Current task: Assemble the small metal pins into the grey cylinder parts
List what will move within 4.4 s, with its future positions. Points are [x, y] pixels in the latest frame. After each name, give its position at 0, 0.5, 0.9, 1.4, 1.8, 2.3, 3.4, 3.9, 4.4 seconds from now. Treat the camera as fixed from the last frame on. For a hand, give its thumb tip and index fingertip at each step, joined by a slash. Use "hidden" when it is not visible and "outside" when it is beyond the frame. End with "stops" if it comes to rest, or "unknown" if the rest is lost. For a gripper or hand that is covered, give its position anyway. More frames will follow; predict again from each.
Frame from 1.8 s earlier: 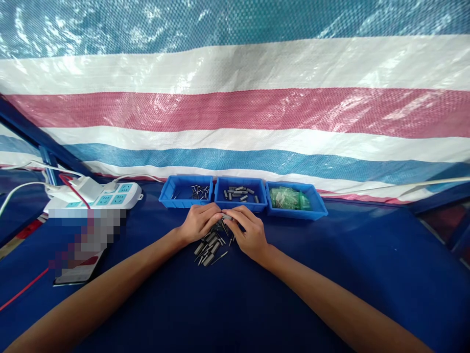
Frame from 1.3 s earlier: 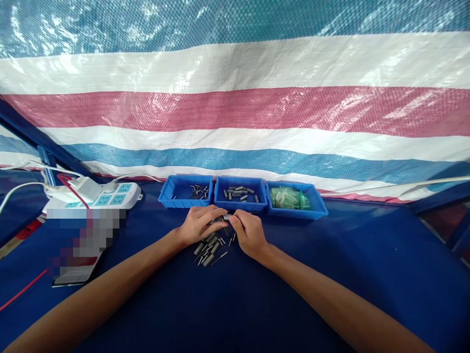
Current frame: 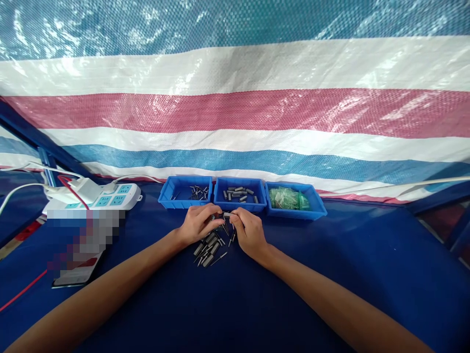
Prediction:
left hand: [223, 221]/[221, 214] [218, 212]/[219, 216] [222, 219]/[219, 217] [220, 215]/[219, 218] [217, 213]/[217, 219] [226, 228]/[225, 221] [220, 213]/[226, 205] stops
right hand: [233, 214]/[229, 222] [228, 217]/[226, 222] [233, 216]/[230, 226] [227, 219]/[224, 213] [232, 216]/[224, 213] [233, 215]/[233, 232] [231, 214]/[234, 229] stops

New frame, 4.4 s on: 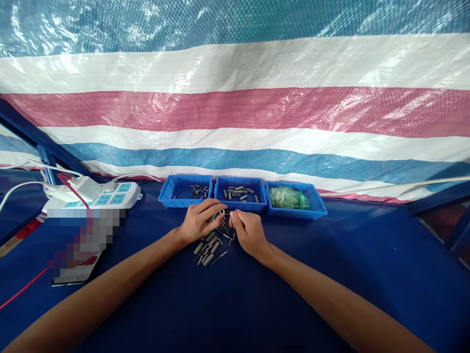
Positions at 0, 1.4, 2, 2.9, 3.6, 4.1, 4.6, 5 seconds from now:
left hand: [223, 215]/[227, 208] [216, 210]/[225, 203] [217, 212]/[223, 207] [223, 214]/[226, 206] [221, 213]/[224, 206] [221, 214]/[229, 207] [218, 214]/[224, 209] [213, 209]/[222, 204]
right hand: [232, 213]/[232, 228] [234, 211]/[227, 211] [227, 216]/[226, 210] [232, 214]/[230, 212] [230, 215]/[231, 224] [232, 214]/[233, 222] [227, 217]/[224, 212] [228, 216]/[226, 218]

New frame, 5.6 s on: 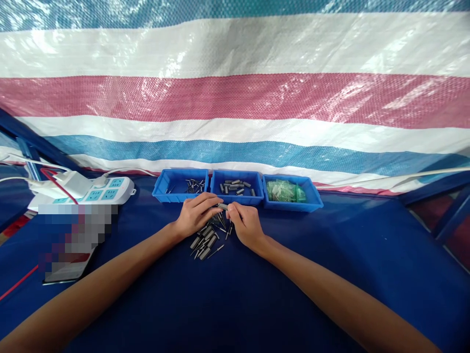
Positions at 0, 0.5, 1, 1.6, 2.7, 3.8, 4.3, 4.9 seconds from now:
right hand: [230, 205]/[229, 219] [226, 207]/[223, 212] [222, 211]/[220, 206] [231, 204]/[230, 218] [228, 206]/[228, 219] [224, 210]/[220, 203] [228, 207]/[225, 212] [229, 206]/[226, 217]

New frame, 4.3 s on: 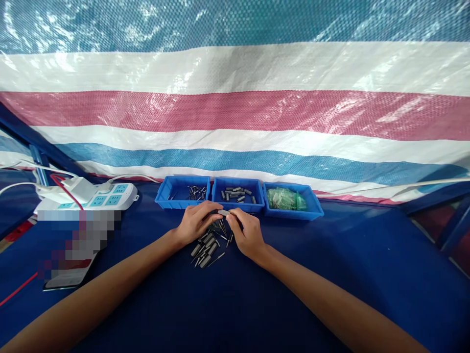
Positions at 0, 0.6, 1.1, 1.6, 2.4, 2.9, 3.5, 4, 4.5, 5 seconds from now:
grey cylinder part: [223, 212] [217, 211] [224, 212] [223, 212] [234, 202] hidden hidden hidden hidden hidden
left hand: [220, 217]/[222, 208] [219, 215]/[221, 208] [216, 216]/[222, 209] [218, 215]/[222, 207] [214, 211]/[219, 211] [213, 210]/[217, 210] [213, 216]/[210, 215] [217, 231]/[216, 235] [222, 218]/[224, 219] [217, 211]/[219, 209]
right hand: [229, 215]/[226, 220] [230, 214]/[227, 225] [225, 219]/[222, 210] [227, 218]/[225, 223] [236, 208]/[232, 219] [238, 206]/[236, 219] [231, 212]/[228, 224] [232, 213]/[229, 224] [237, 209]/[230, 216] [227, 215]/[223, 216]

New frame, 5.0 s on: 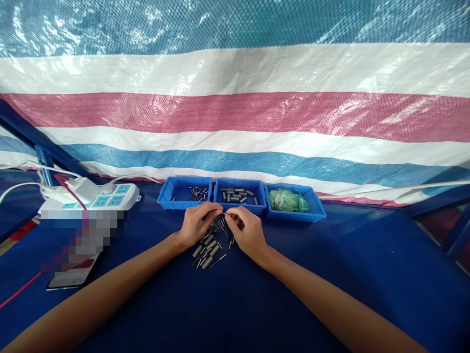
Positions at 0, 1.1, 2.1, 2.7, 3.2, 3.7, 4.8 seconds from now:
left hand: [219, 212]/[221, 210] [219, 214]/[220, 212] [219, 213]/[219, 211] [215, 212]/[212, 211] [211, 210]/[213, 203] [212, 210]/[215, 203] [224, 216]/[221, 215]
right hand: [229, 215]/[225, 217] [228, 217]/[231, 226] [230, 215]/[231, 217] [232, 215]/[231, 219] [234, 215]/[228, 216] [235, 214]/[226, 208] [234, 215]/[229, 215]

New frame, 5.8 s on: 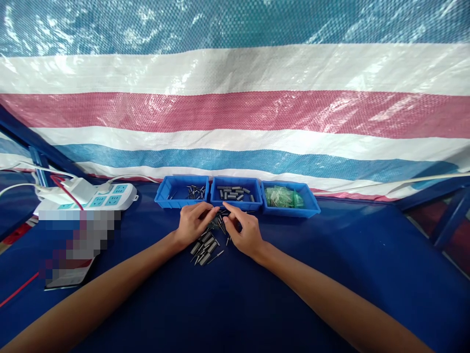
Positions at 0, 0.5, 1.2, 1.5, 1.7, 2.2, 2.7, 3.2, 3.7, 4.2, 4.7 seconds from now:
right hand: [226, 218]/[221, 203] [232, 216]/[228, 197] [233, 216]/[227, 201] [234, 216]/[227, 202] [235, 217]/[227, 204] [236, 217]/[228, 208] [235, 218]/[227, 209] [236, 217]/[227, 208] [236, 217]/[226, 208] [234, 221]/[225, 210] [235, 224]/[228, 212]

